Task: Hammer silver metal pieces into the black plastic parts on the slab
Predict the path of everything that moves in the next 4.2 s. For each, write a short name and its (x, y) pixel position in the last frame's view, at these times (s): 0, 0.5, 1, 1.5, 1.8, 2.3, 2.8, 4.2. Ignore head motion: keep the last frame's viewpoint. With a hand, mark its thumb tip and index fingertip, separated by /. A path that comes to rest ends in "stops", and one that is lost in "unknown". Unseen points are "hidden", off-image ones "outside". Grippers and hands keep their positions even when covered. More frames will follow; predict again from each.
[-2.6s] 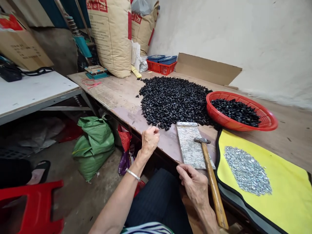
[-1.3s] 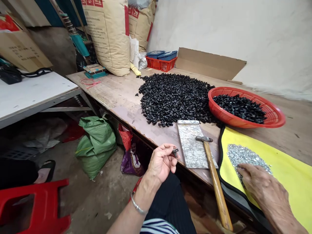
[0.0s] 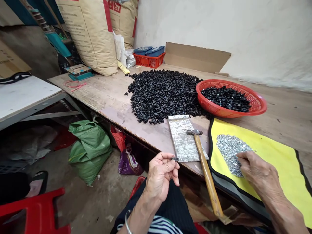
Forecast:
small black plastic part: (175, 159) (182, 164) (179, 169) (178, 169) (178, 170) (174, 171) (173, 169) (183, 171)
tiny silver metal piece: hidden (229, 164) (183, 169) (181, 167) (181, 169) (177, 170) hidden hidden
left hand: (177, 159)/(173, 157) (183, 165)/(180, 163) (183, 171)/(178, 167) (181, 171)/(179, 168) (182, 173)/(180, 170) (179, 174)/(176, 170) (176, 171)/(174, 168) (186, 174)/(182, 172)
right hand: (240, 158)/(237, 158) (229, 166)/(230, 162) (187, 168)/(190, 165) (185, 168)/(185, 168) (183, 169)/(185, 166) (178, 172)/(181, 173) (176, 167)/(177, 168) (185, 168)/(188, 173)

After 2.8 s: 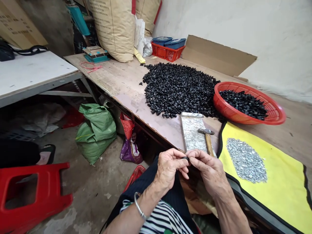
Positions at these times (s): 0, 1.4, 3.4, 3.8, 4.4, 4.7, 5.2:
wooden-handled hammer: (210, 148) (210, 148) (210, 148) (213, 164) (219, 176) (213, 176) (224, 142)
small black plastic part: (186, 159) (196, 162) (183, 173) (183, 161) (187, 147) (182, 147) (176, 149)
tiny silver metal piece: hidden hidden (185, 173) (185, 162) (188, 147) (183, 146) (178, 149)
left hand: (190, 160)/(187, 158) (200, 164)/(194, 163) (183, 173)/(180, 172) (184, 162)/(179, 160) (190, 146)/(184, 146) (184, 147)/(178, 147) (178, 149)/(173, 150)
right hand: (190, 157)/(189, 158) (198, 159)/(200, 165) (191, 173)/(189, 170) (208, 159)/(210, 154) (210, 160)/(211, 164) (205, 164)/(208, 164) (210, 140)/(218, 151)

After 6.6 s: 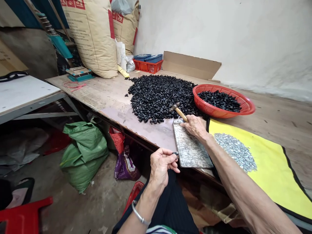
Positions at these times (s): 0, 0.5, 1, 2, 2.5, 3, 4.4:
wooden-handled hammer: (185, 119) (209, 136) (209, 171) (206, 169) (213, 169) (205, 157) (199, 154)
small black plastic part: (176, 154) (180, 154) (180, 155) (180, 154) (179, 154) (179, 154) (185, 168)
left hand: (177, 154)/(173, 154) (182, 155)/(178, 154) (181, 156)/(178, 155) (180, 155)/(177, 154) (180, 155)/(177, 154) (180, 155)/(179, 154) (186, 170)/(187, 167)
right hand: (181, 123)/(184, 123) (204, 140)/(213, 149) (209, 176)/(209, 174) (216, 181)/(207, 170) (214, 182)/(209, 167) (205, 160)/(202, 153) (188, 167)/(190, 166)

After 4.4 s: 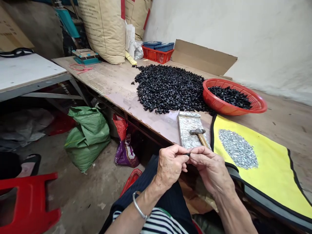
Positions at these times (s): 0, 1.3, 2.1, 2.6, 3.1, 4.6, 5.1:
wooden-handled hammer: (204, 143) (222, 177) (204, 161) (227, 158) (202, 158) (204, 158) (204, 146)
small black plastic part: (188, 155) (183, 144) (180, 144) (182, 142) (181, 143) (180, 142) (178, 150)
tiny silver metal piece: hidden (185, 144) (184, 143) (184, 142) (183, 143) (182, 142) (179, 150)
left hand: (188, 157)/(190, 155) (183, 146)/(182, 144) (182, 144)/(180, 144) (182, 144)/(180, 143) (183, 144)/(181, 144) (181, 144)/(180, 144) (176, 153)/(173, 152)
right hand: (191, 154)/(194, 154) (208, 155)/(208, 160) (208, 167)/(205, 153) (219, 167)/(223, 148) (210, 169)/(210, 150) (201, 159)/(203, 150) (206, 147)/(209, 151)

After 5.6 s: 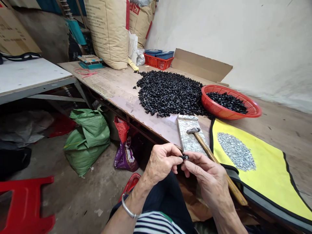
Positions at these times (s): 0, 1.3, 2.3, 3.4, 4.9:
small black plastic part: hidden hidden hidden (176, 140) (181, 149)
left hand: (184, 158)/(182, 159) (173, 148)/(170, 148) (156, 133)/(155, 133) (178, 142)/(172, 141) (184, 150)/(181, 151)
right hand: (187, 162)/(184, 155) (208, 120)/(208, 123) (170, 118)/(167, 118) (235, 145)/(235, 150) (184, 150)/(186, 149)

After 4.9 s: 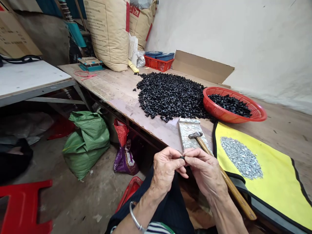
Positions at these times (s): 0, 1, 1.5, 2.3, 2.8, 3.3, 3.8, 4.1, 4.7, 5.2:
wooden-handled hammer: (222, 172) (233, 183) (219, 169) (216, 174) (214, 173) (233, 173) (208, 176) (207, 174) (209, 153) (221, 169)
small black plastic part: (183, 157) (187, 153) (186, 152) (185, 153) (186, 153) (186, 152) (185, 153) (184, 152) (181, 155) (185, 159)
left hand: (187, 159)/(183, 159) (190, 153)/(186, 153) (188, 153)/(184, 152) (187, 154)/(184, 154) (187, 155)/(183, 154) (188, 155)/(183, 153) (189, 153)/(182, 154) (188, 154)/(183, 154) (180, 156)/(175, 153) (184, 160)/(180, 158)
right hand: (186, 158)/(189, 157) (208, 156)/(214, 163) (215, 174)/(214, 171) (219, 181)/(217, 167) (216, 180)/(215, 164) (222, 181)/(229, 164) (209, 182)/(209, 167) (208, 180)/(207, 167) (211, 155)/(213, 159) (191, 158)/(184, 160)

